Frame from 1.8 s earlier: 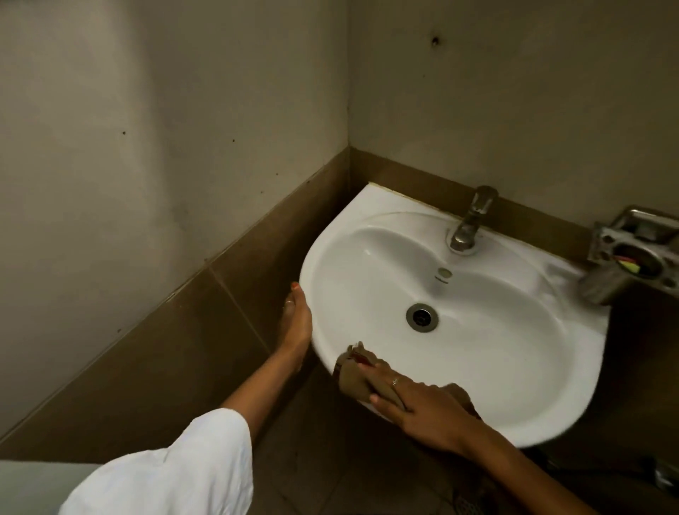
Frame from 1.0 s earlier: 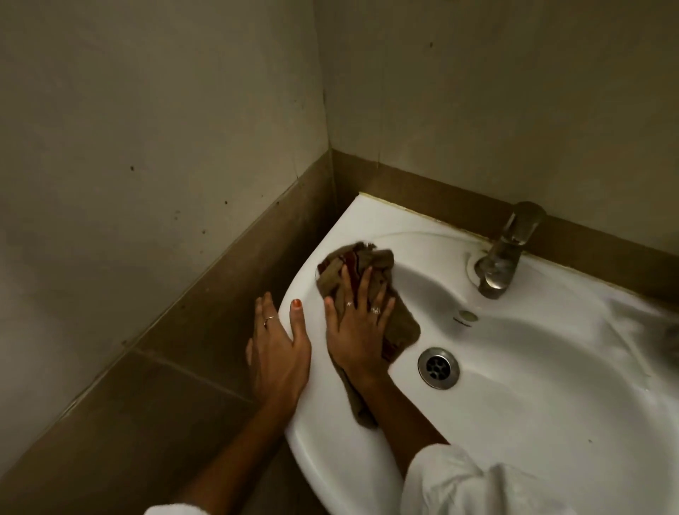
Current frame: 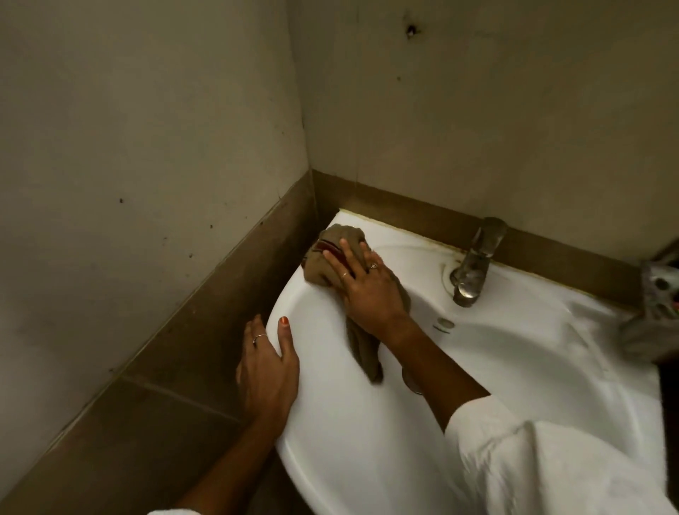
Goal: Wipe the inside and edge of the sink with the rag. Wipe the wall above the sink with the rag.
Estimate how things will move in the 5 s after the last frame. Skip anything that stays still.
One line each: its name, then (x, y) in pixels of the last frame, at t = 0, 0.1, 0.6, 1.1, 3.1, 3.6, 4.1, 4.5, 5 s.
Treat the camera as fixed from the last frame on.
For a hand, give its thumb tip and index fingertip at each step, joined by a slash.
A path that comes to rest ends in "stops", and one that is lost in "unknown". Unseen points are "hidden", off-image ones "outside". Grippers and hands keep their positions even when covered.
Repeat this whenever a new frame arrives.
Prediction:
brown cleaning rag: (348, 271) (372, 273) (357, 328) (499, 500) hidden hidden outside outside (556, 26)
right hand: (335, 285)/(329, 246) (367, 290)/(363, 248) (343, 344)/(334, 312) outside/(441, 486) unknown

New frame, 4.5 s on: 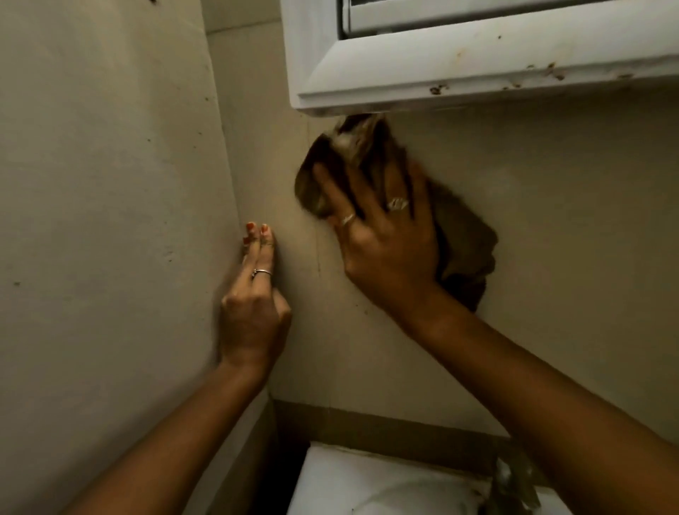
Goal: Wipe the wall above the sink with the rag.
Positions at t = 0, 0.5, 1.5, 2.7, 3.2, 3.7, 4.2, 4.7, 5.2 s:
brown cleaning rag: (398, 202) (505, 277) (594, 273) outside outside outside outside (664, 237) outside
right hand: (339, 211)/(328, 167) (460, 276)/(433, 249) (524, 286)/(495, 258) (661, 234)/outside unknown

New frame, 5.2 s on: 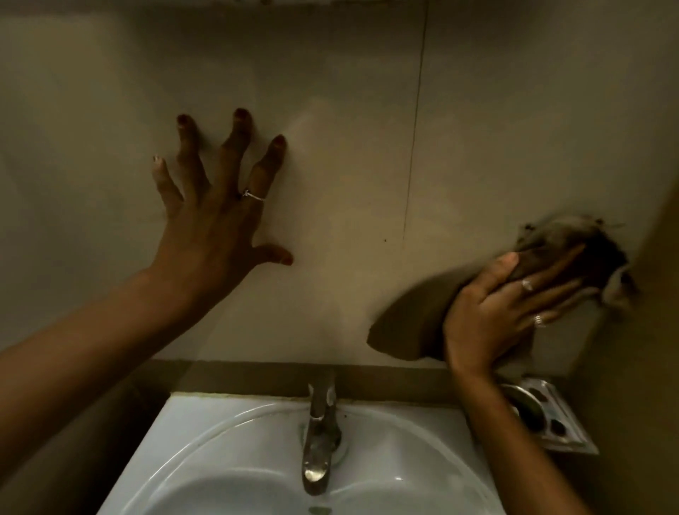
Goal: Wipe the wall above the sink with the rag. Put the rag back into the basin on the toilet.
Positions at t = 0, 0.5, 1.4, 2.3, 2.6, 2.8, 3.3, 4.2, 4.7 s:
brown cleaning rag: (515, 287) (521, 287) (402, 397) (471, 474) outside outside hidden hidden hidden
left hand: (287, 267)/(276, 142) (288, 261)/(274, 137) (289, 252)/(271, 139) (279, 514)/(249, 432) outside/(265, 507) outside outside unknown
right hand: (512, 258)/(565, 255) (548, 250)/(612, 257) (352, 406)/(389, 374) (421, 505)/(426, 438) outside/(478, 493) outside outside unknown

